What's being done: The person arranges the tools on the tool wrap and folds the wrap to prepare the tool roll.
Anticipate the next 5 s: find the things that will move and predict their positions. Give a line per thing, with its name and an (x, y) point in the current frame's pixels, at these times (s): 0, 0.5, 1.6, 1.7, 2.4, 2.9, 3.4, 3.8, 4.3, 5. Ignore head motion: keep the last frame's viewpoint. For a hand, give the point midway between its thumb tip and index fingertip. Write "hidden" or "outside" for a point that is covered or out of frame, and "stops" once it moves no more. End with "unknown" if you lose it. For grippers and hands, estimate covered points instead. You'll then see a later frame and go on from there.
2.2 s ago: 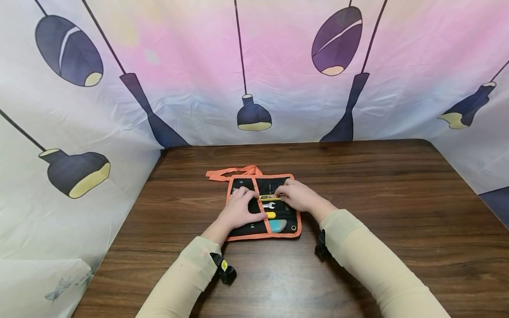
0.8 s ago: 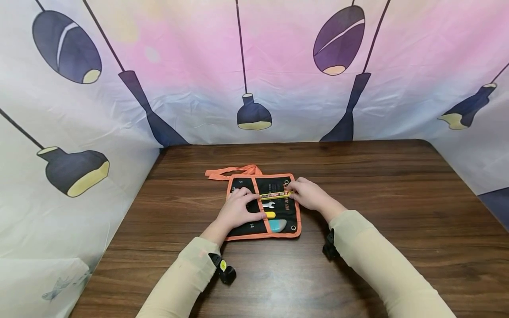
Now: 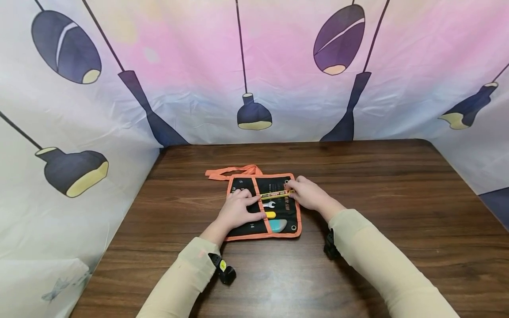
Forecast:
yellow utility knife: (277, 193) (277, 193) (271, 196) (271, 196) (268, 196) stops
right hand: (281, 194) (282, 193) (270, 198) (273, 197) (269, 197) (266, 197) (266, 197) (265, 198) (262, 198) (258, 197)

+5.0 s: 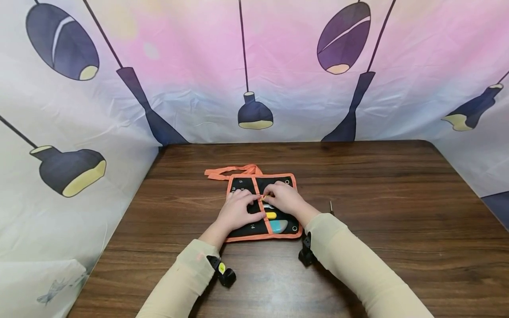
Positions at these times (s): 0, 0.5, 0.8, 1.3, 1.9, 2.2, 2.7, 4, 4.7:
right hand: (258, 198) (261, 198) (263, 198) (259, 199) (258, 199) (258, 198) (259, 199) (290, 192) (320, 195)

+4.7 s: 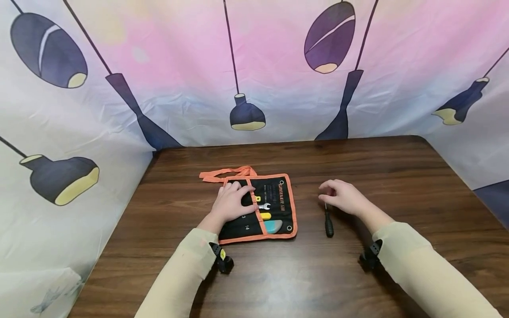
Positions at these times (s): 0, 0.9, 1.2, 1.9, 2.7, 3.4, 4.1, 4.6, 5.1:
black-handled screwdriver: (328, 220) (328, 220) (328, 220) (332, 215) (325, 208) (307, 195) (281, 191) (270, 191) (263, 191)
right hand: (314, 194) (326, 210) (326, 213) (328, 213) (329, 214) (308, 198) (285, 192) (272, 191) (262, 192)

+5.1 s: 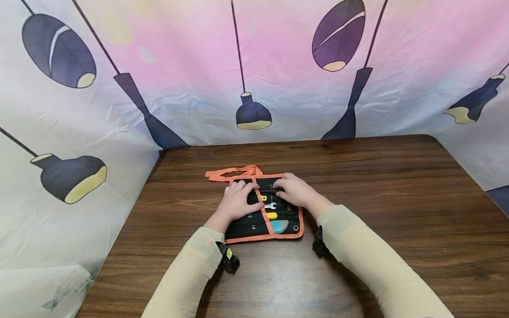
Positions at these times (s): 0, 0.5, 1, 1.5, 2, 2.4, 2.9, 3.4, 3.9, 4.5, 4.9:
right hand: (268, 192) (263, 192) (260, 191) (270, 192) (266, 192) (263, 191) (261, 190) (258, 190) stops

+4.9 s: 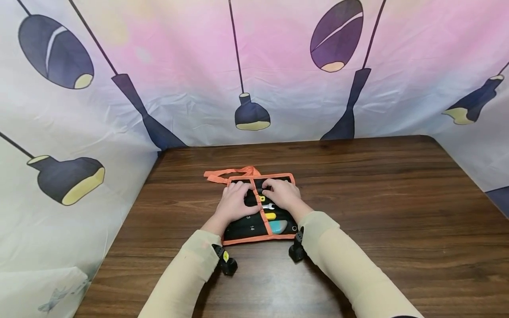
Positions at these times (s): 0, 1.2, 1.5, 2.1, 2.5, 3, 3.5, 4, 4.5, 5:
left hand: (252, 197) (248, 201) (246, 204) (242, 219) (240, 227) (238, 234) (241, 239) (240, 233) (238, 225) (237, 212)
right hand: (256, 191) (261, 194) (264, 199) (267, 215) (271, 223) (273, 228) (274, 231) (274, 230) (275, 223) (274, 209)

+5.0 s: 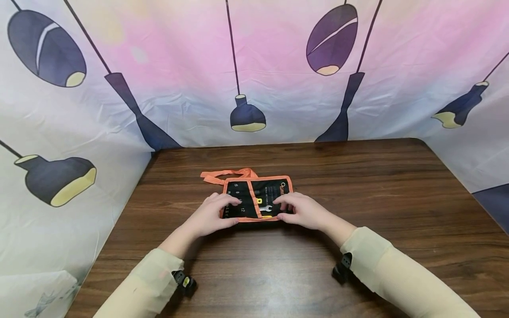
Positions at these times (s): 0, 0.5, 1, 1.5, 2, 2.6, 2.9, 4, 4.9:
left hand: (232, 213) (232, 203) (233, 202) (233, 207) (235, 212) (236, 214) (237, 213) (239, 212) (239, 205)
right hand: (270, 211) (268, 200) (263, 208) (263, 208) (264, 207) (263, 210) (264, 210) (262, 209) (262, 205)

